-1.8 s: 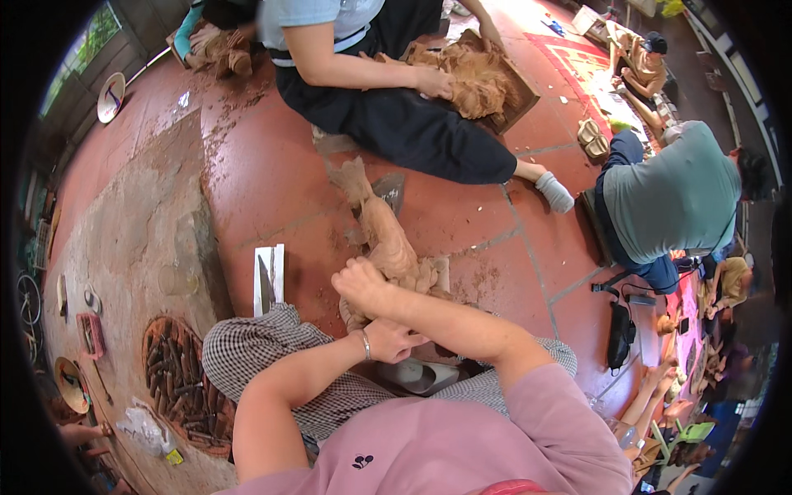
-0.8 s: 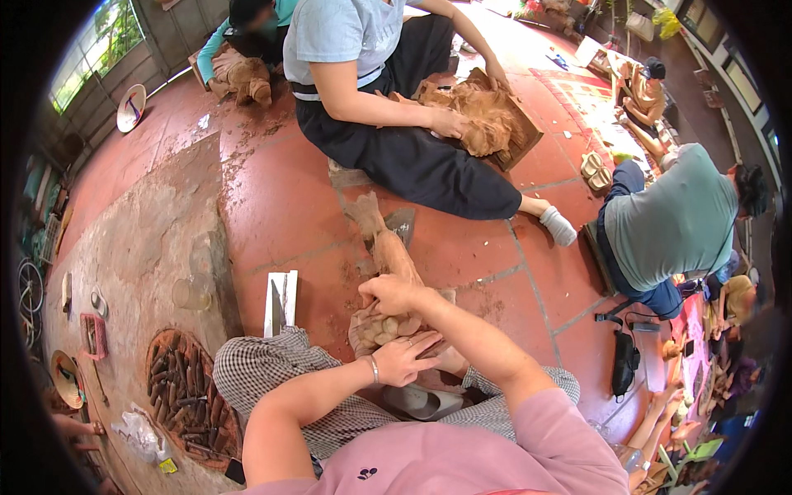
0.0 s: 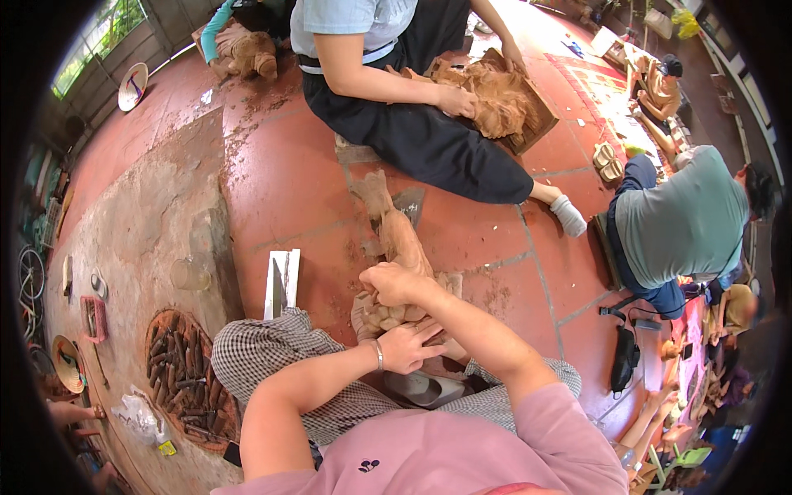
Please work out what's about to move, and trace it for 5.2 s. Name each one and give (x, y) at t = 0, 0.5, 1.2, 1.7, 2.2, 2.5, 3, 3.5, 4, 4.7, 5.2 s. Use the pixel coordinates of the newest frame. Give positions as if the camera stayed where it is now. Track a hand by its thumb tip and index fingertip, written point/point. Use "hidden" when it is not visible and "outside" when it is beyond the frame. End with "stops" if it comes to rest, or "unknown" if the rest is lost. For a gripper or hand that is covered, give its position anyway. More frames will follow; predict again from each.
carved wooden statue: (406, 254) (406, 254) (406, 254) (406, 254) (406, 254) (406, 254) (406, 254) (401, 271) (404, 270) stops
small piece of sandpaper: hidden hidden (373, 290) (377, 291) (377, 290) (378, 284) (380, 272) (381, 274) (390, 278) (387, 276) (396, 265)
left hand: (420, 358)/(451, 347) (417, 359)/(444, 350) (420, 358)/(447, 348) (425, 359)/(452, 348) (428, 357)/(450, 347) (407, 320)/(389, 320) (387, 299)/(379, 269) (383, 281)/(380, 278) (388, 281)/(384, 281) (387, 283)/(386, 282) (401, 272)/(398, 268)
right hand: (379, 295)/(373, 290) (376, 295)/(370, 287) (387, 285)/(381, 282) (387, 289)/(378, 284) (388, 290)/(380, 287) (383, 287)/(380, 286) (387, 279)/(389, 263) (424, 271)/(427, 267) (425, 271)/(427, 267) (426, 268)/(429, 256) (427, 266)/(431, 253)

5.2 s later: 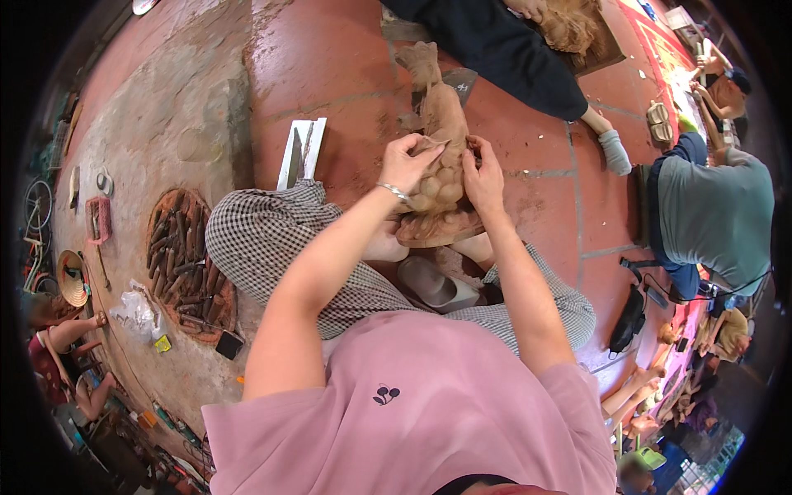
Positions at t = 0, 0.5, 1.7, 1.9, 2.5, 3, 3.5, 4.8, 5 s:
small piece of sandpaper: (433, 144) (436, 144) (423, 152) (428, 143) (420, 153) (379, 147) (425, 157) (429, 157) (432, 142)
left hand: (437, 152)/(435, 147) (439, 152)/(432, 145) (424, 157)/(416, 160) (428, 149)/(420, 150) (424, 155)/(415, 157) (385, 149)/(382, 148) (430, 163)/(427, 158) (433, 157)/(426, 156) (433, 151)/(426, 147)

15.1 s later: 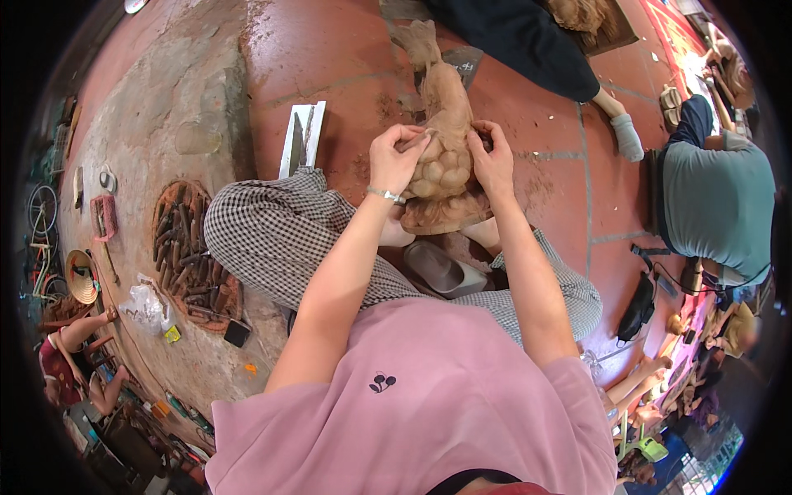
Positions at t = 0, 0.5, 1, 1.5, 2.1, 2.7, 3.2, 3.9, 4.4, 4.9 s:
small piece of sandpaper: (423, 136) (403, 133) (412, 131) (418, 125) (394, 139) (400, 125) (401, 128) (401, 130) (410, 121) (407, 126)
left hand: (427, 136)/(419, 140) (407, 136)/(405, 136) (412, 138)/(413, 132) (416, 131)/(414, 131) (399, 146)/(400, 135) (397, 131)/(398, 129) (402, 130)/(397, 138) (405, 135)/(397, 139) (413, 126)/(403, 130) (411, 128)/(402, 132)

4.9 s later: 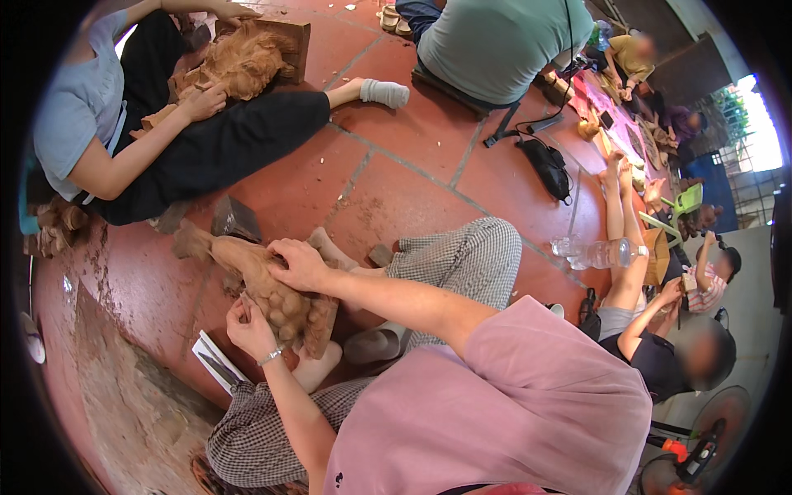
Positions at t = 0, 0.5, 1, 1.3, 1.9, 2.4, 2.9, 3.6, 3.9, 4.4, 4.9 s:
carved wooden statue: (261, 276) (264, 282) (267, 276) (268, 276) (273, 281) (276, 277) (274, 278) (269, 275) (273, 275) stops
small piece of sandpaper: (245, 301) hidden hidden hidden (260, 306) (284, 287) (278, 283) (276, 264) (283, 274) (257, 296) (269, 280)
left hand: (248, 299)/(247, 307) (247, 309)/(260, 309) (258, 303)/(265, 294) (258, 301)/(265, 294) (264, 303)/(260, 301) (280, 290)/(273, 298) (278, 280)/(275, 293) (276, 268)/(272, 279) (278, 272)/(273, 282) (258, 289)/(256, 291) (273, 281)/(271, 285)
right hand: (272, 267)/(273, 254) (277, 270)/(286, 240) (284, 259)/(291, 245) (290, 244)/(293, 247) (308, 236)/(308, 231) (308, 252)/(307, 248) (305, 249)/(305, 245) (304, 250)/(304, 245) (303, 251)/(304, 246) stops

